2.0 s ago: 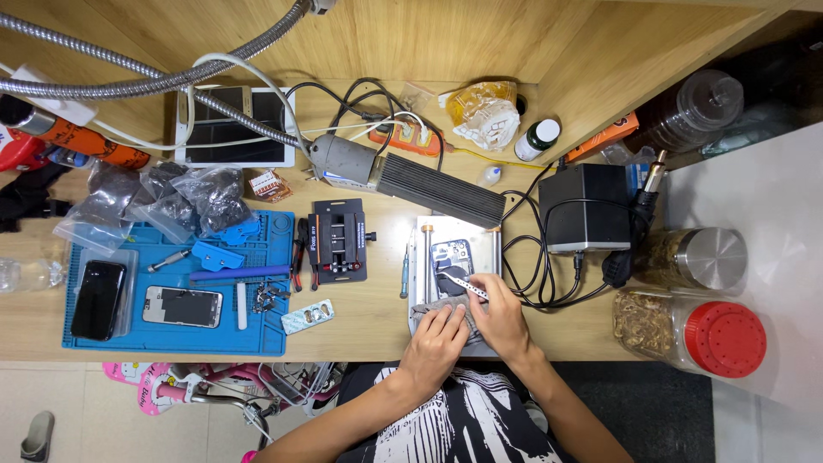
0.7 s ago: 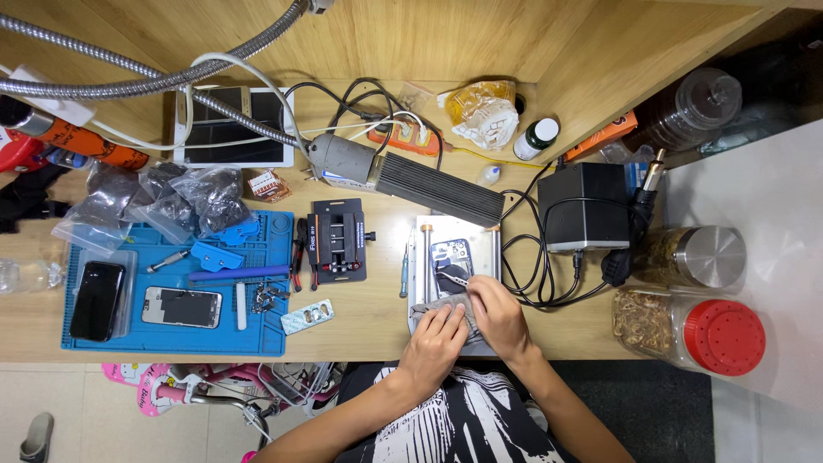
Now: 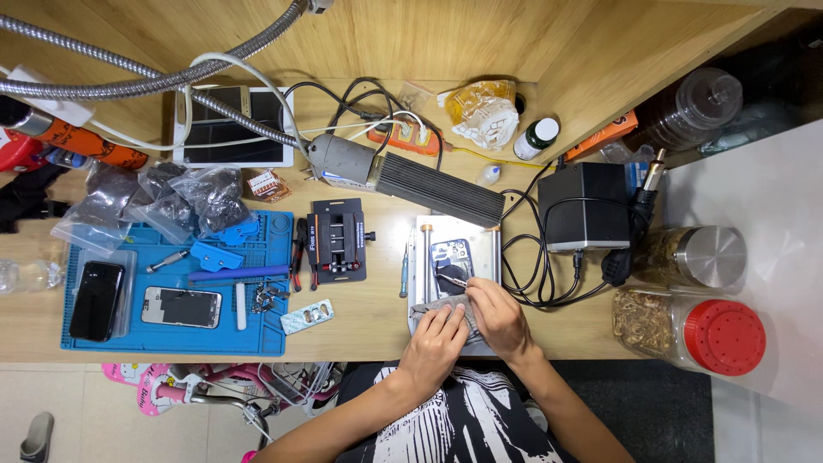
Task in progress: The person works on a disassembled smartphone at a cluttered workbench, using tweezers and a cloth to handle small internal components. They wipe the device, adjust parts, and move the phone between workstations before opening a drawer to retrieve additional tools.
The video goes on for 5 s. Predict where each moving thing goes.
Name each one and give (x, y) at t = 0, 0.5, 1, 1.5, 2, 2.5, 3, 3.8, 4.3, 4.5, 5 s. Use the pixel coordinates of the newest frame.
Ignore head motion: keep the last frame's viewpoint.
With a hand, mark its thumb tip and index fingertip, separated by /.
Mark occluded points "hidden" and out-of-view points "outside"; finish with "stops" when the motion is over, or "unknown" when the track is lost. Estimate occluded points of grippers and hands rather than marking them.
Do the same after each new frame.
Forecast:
metal tweezers: (460, 283) (467, 285) (461, 282) (464, 281) (460, 282) (461, 280) (464, 281) (471, 289) (473, 289) stops
gray cloth: (451, 309) (452, 309) (451, 308) (451, 309) (451, 308) (453, 307) (455, 308) (463, 312) (468, 315) stops

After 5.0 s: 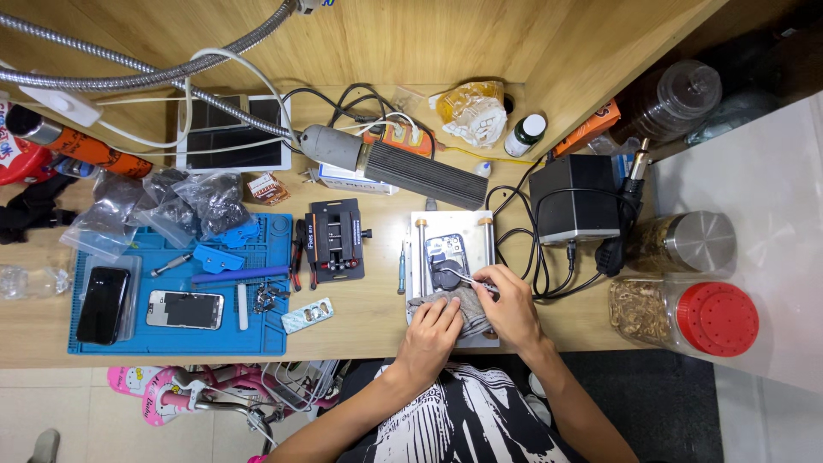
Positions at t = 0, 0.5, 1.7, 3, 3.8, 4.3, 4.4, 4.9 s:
metal tweezers: (473, 282) (477, 280) (503, 287) (475, 273) (473, 273) (465, 277) stops
gray cloth: (468, 310) (472, 315) (475, 312) (460, 312) (458, 316) stops
left hand: (451, 333)/(457, 312) (455, 308)/(451, 293) (453, 290)/(451, 281) (445, 301)/(441, 292) (442, 292)/(439, 289) stops
right hand: (476, 285)/(477, 277) (478, 281)/(478, 273) (506, 290)/(507, 281) (461, 280)/(460, 285) (461, 280)/(459, 285) (454, 285)/(450, 290) stops

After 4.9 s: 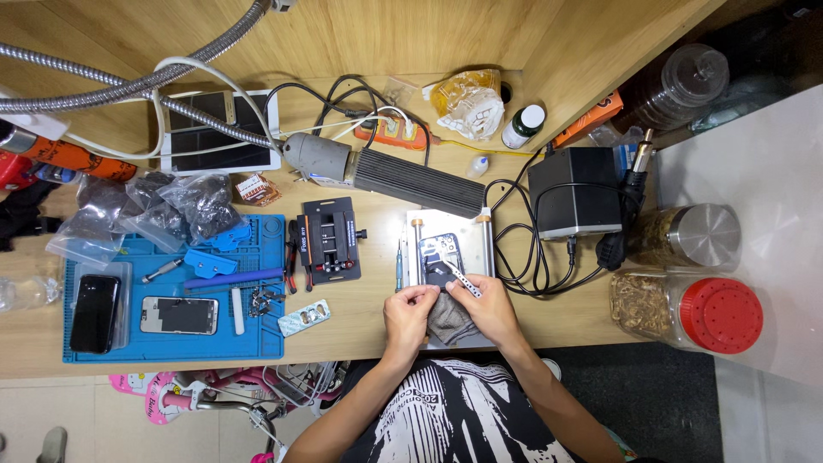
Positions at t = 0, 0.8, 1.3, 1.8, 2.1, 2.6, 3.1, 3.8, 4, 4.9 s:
metal tweezers: (463, 279) (468, 274) (475, 273) (494, 273) (488, 270) (471, 266) (447, 256) stops
gray cloth: (450, 319) (450, 318) (454, 318) (470, 312) (468, 313) (465, 316) (454, 314) (459, 317) stops
left hand: (436, 289)/(435, 291) (434, 291)/(437, 290) (435, 296)/(435, 294) (457, 319)/(452, 301) (455, 329)/(452, 311) (443, 336)/(447, 316) stops
right hand: (449, 286)/(448, 293) (455, 279)/(451, 289) (465, 277)/(459, 286) (488, 279)/(488, 264) (486, 274)/(485, 260) (457, 269)/(464, 257) (436, 263)/(447, 262) (440, 264)/(449, 257) (438, 264)/(450, 262) (430, 263)/(443, 264)

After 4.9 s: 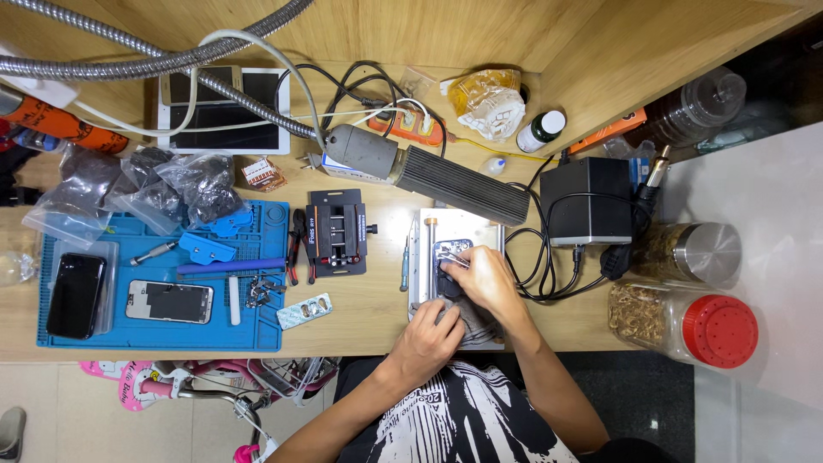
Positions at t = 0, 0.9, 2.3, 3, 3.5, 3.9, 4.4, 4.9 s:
metal tweezers: (457, 260) (456, 260) (458, 260) (481, 264) (466, 265) (465, 272) (458, 270) (453, 269)
right hand: (444, 263)/(455, 264) (444, 263)/(457, 260) (446, 262)/(456, 262) (473, 268)/(476, 255) (474, 274)/(470, 258) (468, 279)/(467, 269) stops

